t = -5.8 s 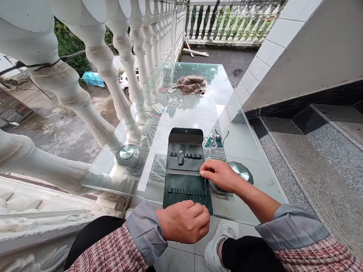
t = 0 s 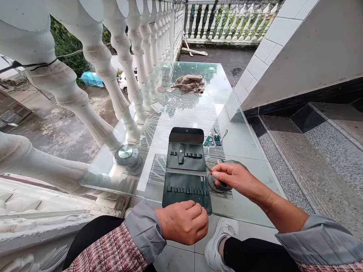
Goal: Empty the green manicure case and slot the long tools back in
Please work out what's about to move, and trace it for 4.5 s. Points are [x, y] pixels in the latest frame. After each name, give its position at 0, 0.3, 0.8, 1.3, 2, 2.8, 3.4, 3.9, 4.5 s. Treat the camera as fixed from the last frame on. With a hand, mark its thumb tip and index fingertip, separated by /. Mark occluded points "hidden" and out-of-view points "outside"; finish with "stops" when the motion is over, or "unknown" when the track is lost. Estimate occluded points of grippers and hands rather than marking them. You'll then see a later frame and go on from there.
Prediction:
green-handled metal nail file: [214, 175] [208, 189] [205, 213] [198, 214] [202, 214] [202, 210] [202, 206] [200, 194] [199, 192]
left hand: [206, 228]/[205, 221] [205, 229]/[205, 221] [201, 227]/[206, 218] [199, 214]/[196, 212] [194, 221]/[190, 221] [195, 223]/[191, 219] [196, 224]/[194, 219] [196, 224]/[192, 219] [195, 223]/[191, 220]
right hand: [211, 174]/[212, 178] [215, 191]/[208, 189] [207, 218]/[215, 216] [222, 238]/[204, 229] [220, 248]/[203, 235] [206, 234]/[204, 229] [207, 222]/[204, 216] [203, 209]/[216, 211] [203, 206]/[215, 209]

